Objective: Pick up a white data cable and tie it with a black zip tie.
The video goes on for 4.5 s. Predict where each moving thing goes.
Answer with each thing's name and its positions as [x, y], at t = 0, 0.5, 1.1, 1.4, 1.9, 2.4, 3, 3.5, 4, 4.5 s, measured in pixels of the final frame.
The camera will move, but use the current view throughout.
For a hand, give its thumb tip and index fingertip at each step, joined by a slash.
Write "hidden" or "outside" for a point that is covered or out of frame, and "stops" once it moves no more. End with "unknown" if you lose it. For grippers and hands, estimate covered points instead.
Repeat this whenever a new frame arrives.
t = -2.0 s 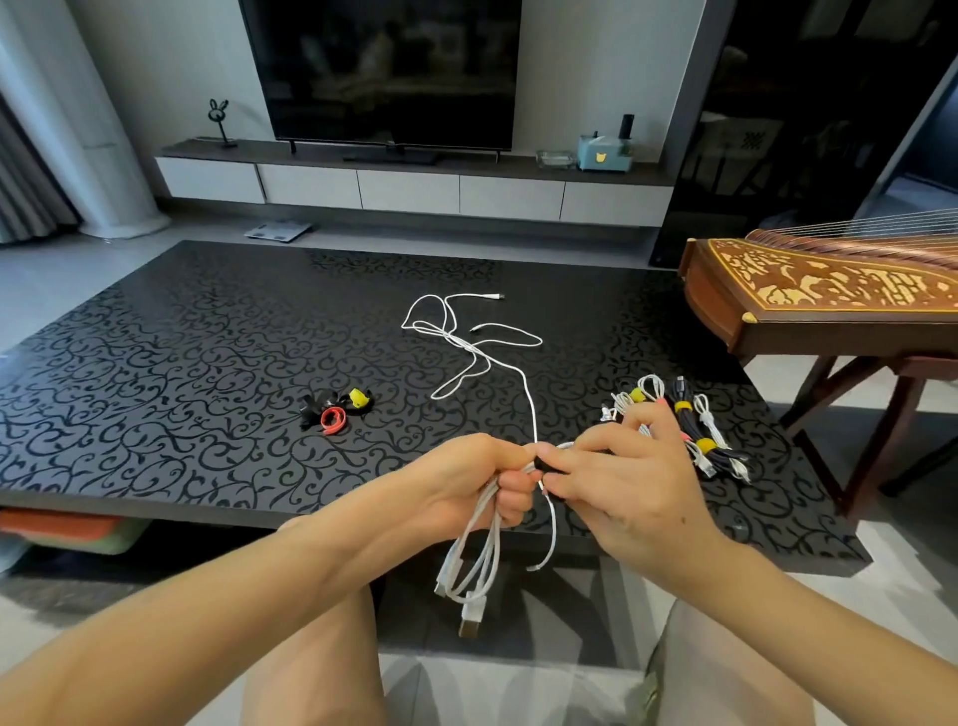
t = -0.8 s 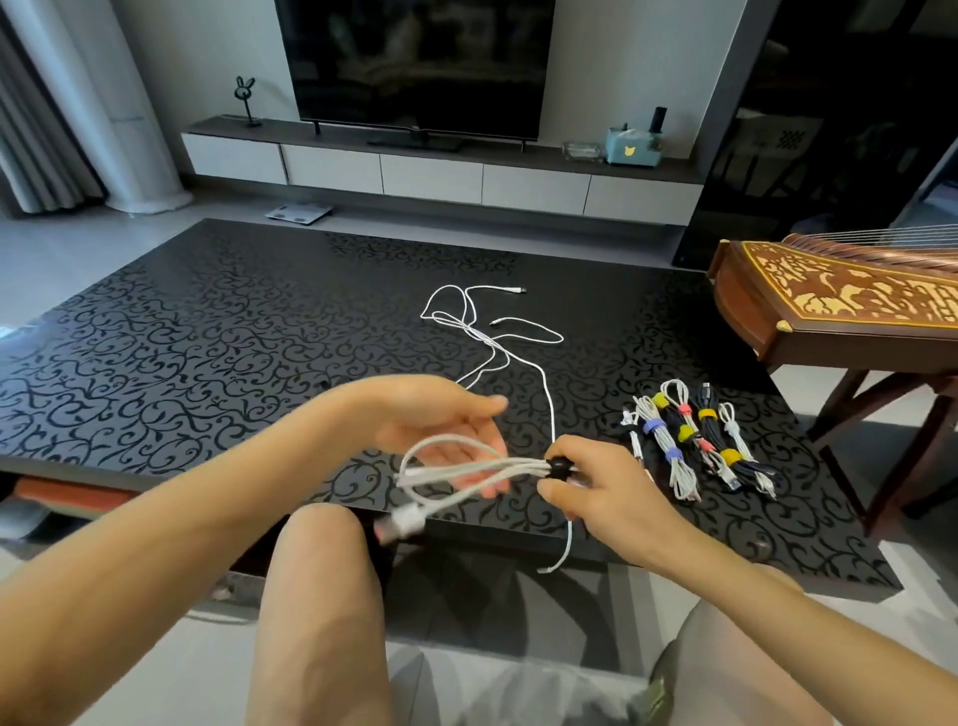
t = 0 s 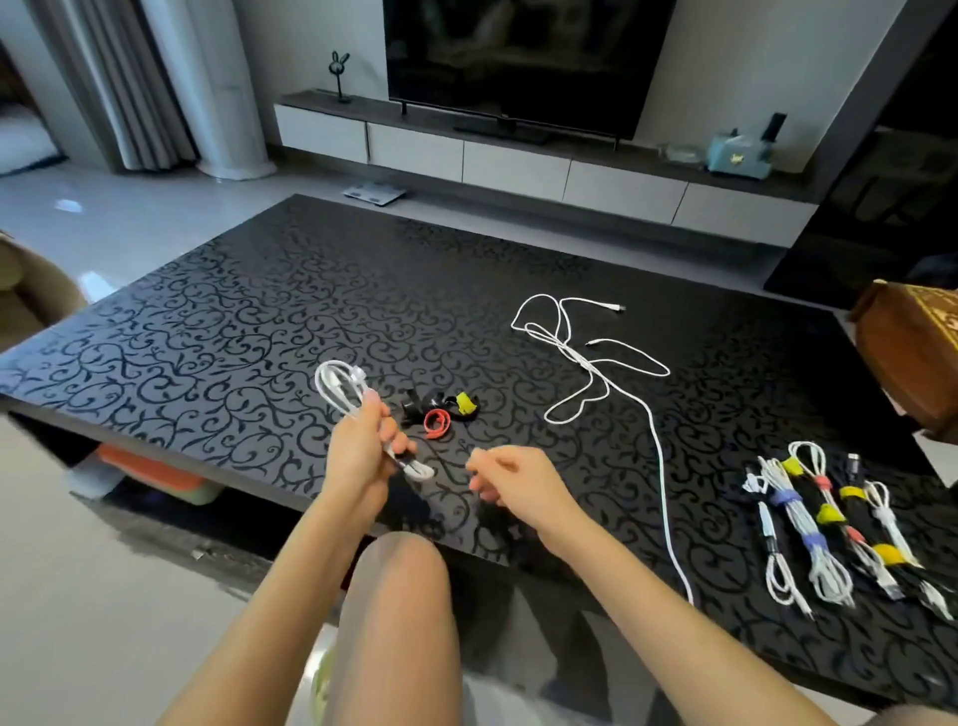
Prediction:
white USB data cable: [364, 415] [400, 397] [501, 401] [493, 409] [590, 450] [636, 467] [679, 504] [736, 484] [728, 448] [707, 479]
black cable tie: [401, 457] [442, 457] [490, 458] [489, 470] [570, 519] [618, 546] [624, 556] hidden hidden hidden
black cable tie: [460, 410] [454, 409] [558, 415] [630, 453] [651, 473] [715, 513] [726, 519] [742, 479] [705, 413] [736, 461]
yellow cable tie: [465, 403] [465, 400] [546, 408] [526, 419] [536, 451] [551, 498] stops
left hand: [374, 391]/[388, 414] [422, 406]/[410, 404] [530, 405]/[524, 411] [521, 421]/[522, 423] [636, 466]/[624, 473] [678, 475]/[677, 489] [700, 446]/[707, 524] [744, 444]/[755, 456] [704, 407]/[704, 422] [713, 444]/[714, 456]
right hand: [472, 450]/[465, 476] [460, 413]/[463, 415] [560, 422]/[550, 420] [631, 461]/[628, 460] [654, 472]/[645, 478] [705, 472]/[700, 512] [696, 469]/[702, 494] [725, 450]/[701, 437] [753, 512]/[727, 495] [755, 477]/[738, 485]

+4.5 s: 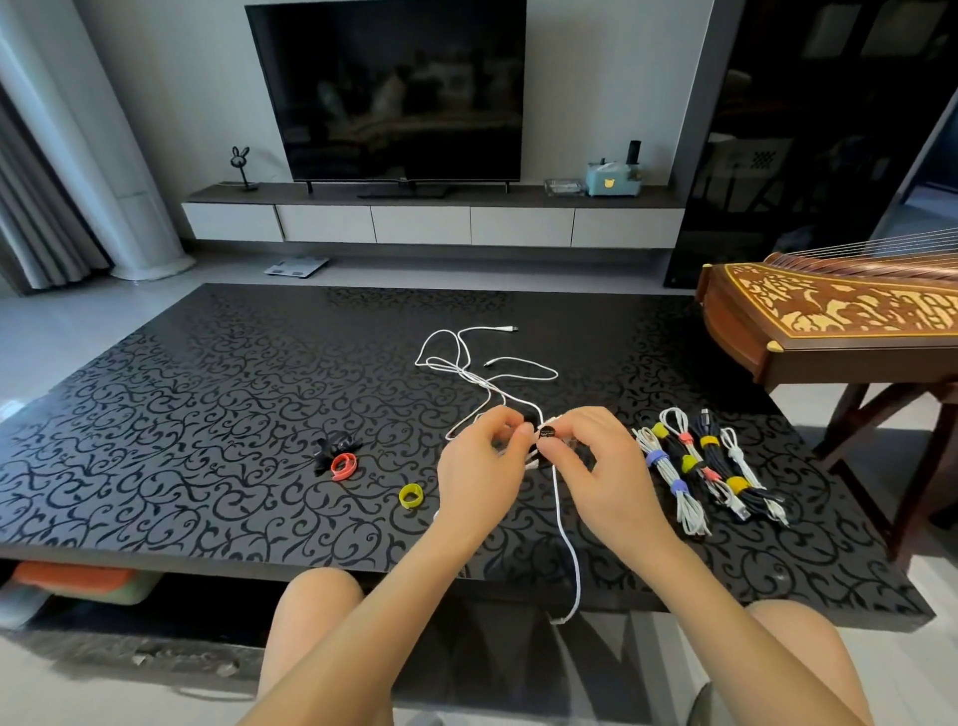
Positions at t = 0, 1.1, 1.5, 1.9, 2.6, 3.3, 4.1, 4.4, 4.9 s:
white USB data cable: [531, 449] [540, 455] [563, 453] [563, 404] [507, 415] [551, 397] [531, 455] [516, 444] [505, 443]
black cable tie: hidden hidden hidden hidden [475, 489] [486, 501] [497, 513] [489, 508] [479, 504]
black cable tie: [539, 428] [567, 427] [576, 407] [566, 396] [540, 376] [536, 408] [566, 424] [543, 408] [531, 410]
left hand: [530, 420]/[533, 429] [540, 443]/[557, 449] [577, 458]/[576, 458] [592, 425]/[587, 427] [525, 378]/[522, 412] [510, 416]/[513, 441] [556, 407]/[563, 454] [536, 396]/[545, 430] [520, 393]/[523, 439]
right hand: [542, 435]/[535, 445] [572, 382]/[568, 382] [567, 361]/[576, 379] [568, 388]/[572, 398] [566, 374]/[567, 402] [545, 404]/[540, 444] [601, 409]/[569, 378] [555, 417]/[538, 417] [549, 416]/[533, 447]

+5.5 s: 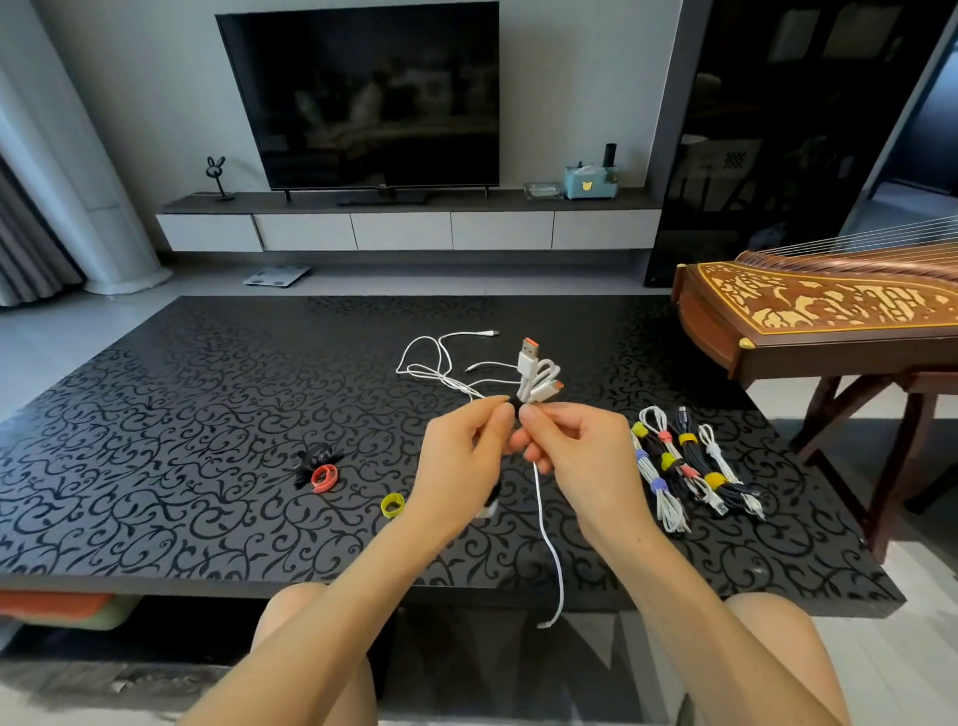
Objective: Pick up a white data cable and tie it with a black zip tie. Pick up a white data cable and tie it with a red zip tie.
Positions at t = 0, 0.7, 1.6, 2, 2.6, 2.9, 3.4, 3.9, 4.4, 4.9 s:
white USB data cable: [521, 404] [564, 435] [602, 483] stops
black cable tie: [493, 494] hidden hidden [625, 521] stops
black cable tie: [515, 409] [564, 450] [585, 466] [593, 472] stops
long white data cable: [537, 482] [537, 482] [478, 385] [439, 214] [517, 133] [530, 225] [451, 311] [360, 455] [339, 417] hidden
left hand: [506, 406]/[512, 433] [557, 460]/[560, 440] [432, 446]/[438, 443] [473, 306]/[502, 317] [426, 177]/[455, 211] [437, 224]/[485, 254] [406, 227]/[475, 258] [400, 226]/[399, 297] [472, 439]/[485, 416] [514, 400]/[489, 432]
right hand: [523, 406]/[505, 423] [571, 436]/[572, 453] [519, 427]/[517, 436] [513, 237]/[506, 244] [487, 227]/[472, 247] [501, 257]/[494, 284] [480, 380]/[458, 348] [490, 448]/[479, 465] [442, 318]/[462, 345] [448, 298]/[458, 341]

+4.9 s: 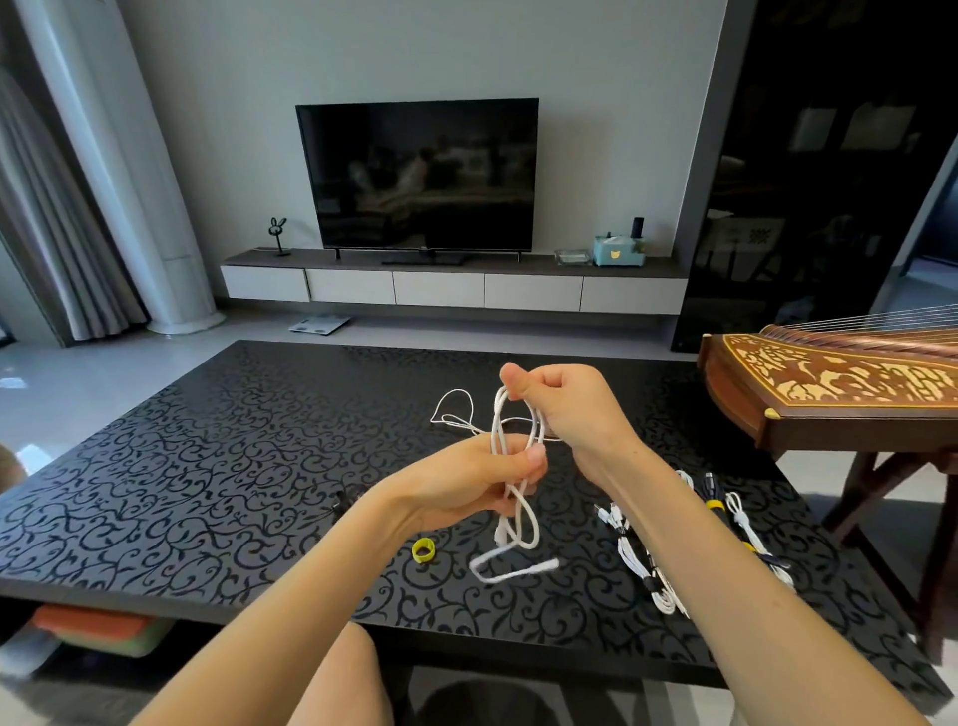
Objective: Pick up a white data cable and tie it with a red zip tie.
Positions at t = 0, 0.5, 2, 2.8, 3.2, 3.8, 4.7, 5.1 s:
long white data cable: [515, 467] [481, 436] [498, 460] [515, 520] [505, 549] [402, 524] [303, 531] [320, 534]
left hand: [551, 452]/[529, 479] [487, 373]/[486, 392] [525, 436]/[547, 473] [537, 536]/[523, 558] [513, 523]/[529, 555] [400, 523]/[384, 551] [318, 508]/[308, 530] [348, 516]/[330, 539]
right hand: [498, 361]/[504, 397] [534, 435]/[466, 472] [527, 406]/[533, 424] [521, 474]/[533, 506] [503, 505]/[508, 530] [412, 509]/[405, 521] [355, 528]/[368, 511] [348, 526]/[365, 530]

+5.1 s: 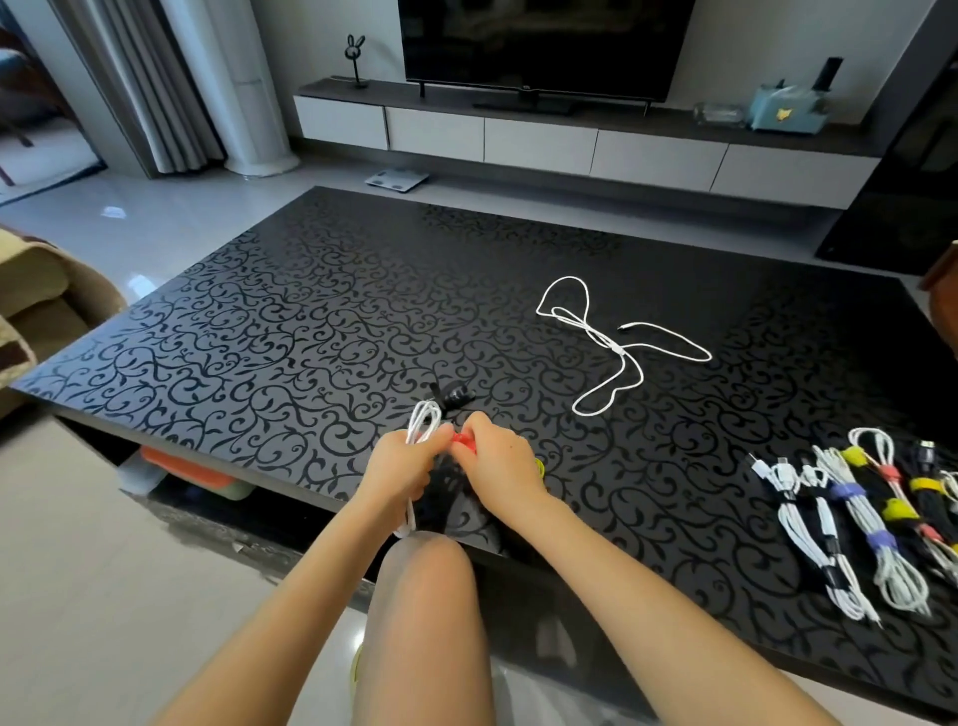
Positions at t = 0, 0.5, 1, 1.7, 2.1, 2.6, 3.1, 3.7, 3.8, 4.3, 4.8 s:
long white data cable: [419, 442] [621, 501] [853, 570] [875, 604] [793, 560] [841, 564] [797, 510] [815, 529] [817, 530] [794, 538] [888, 541]
red cable tie: [463, 440] [723, 524] outside outside [940, 603] [908, 632] [910, 595] outside outside [931, 559] outside
left hand: [451, 425]/[431, 450] [671, 504]/[653, 524] [942, 594]/[881, 621] outside [803, 505]/[872, 618] [844, 543]/[880, 506] [799, 481]/[830, 474] [821, 502]/[869, 491] [838, 507]/[883, 495] [883, 517]/[916, 496] [857, 514]/[820, 537]
right hand: [450, 435]/[468, 442] [717, 517]/[715, 493] outside outside [880, 555]/[841, 515] [804, 540]/[820, 531] [864, 585]/[823, 514] outside outside/[957, 548] [891, 500]/[902, 466] outside

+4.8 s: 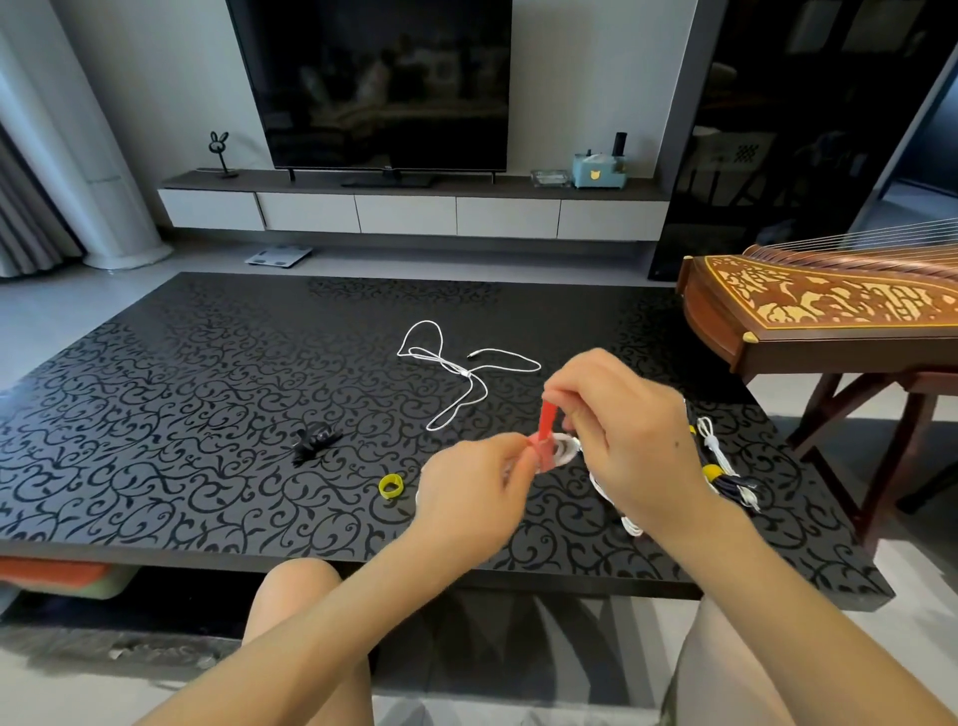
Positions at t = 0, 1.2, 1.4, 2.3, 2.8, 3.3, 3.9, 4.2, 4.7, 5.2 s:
long white data cable: [560, 449] [541, 553] [543, 556] [566, 462] [571, 460] [591, 432] [553, 498] [542, 490] [531, 468] [572, 512]
red cable tie: [545, 434] [568, 482] [576, 480] [577, 464] [587, 464] [583, 452] [576, 435] [580, 443] [577, 471] [615, 498]
left hand: [535, 435]/[531, 460] [596, 511]/[598, 512] [588, 501]/[575, 514] [561, 463]/[575, 462] [584, 459]/[576, 464] [570, 449]/[557, 465] [581, 434]/[599, 470] [566, 430]/[574, 458] [548, 418]/[547, 458] [613, 494]/[603, 537]
right hand: [561, 371]/[553, 393] [573, 495]/[580, 496] [576, 487]/[604, 513] [576, 470]/[614, 511] [579, 476]/[604, 515] [578, 453]/[618, 492] [576, 449]/[592, 485] [577, 442]/[605, 500] [571, 487]/[584, 538] [602, 449]/[589, 477]

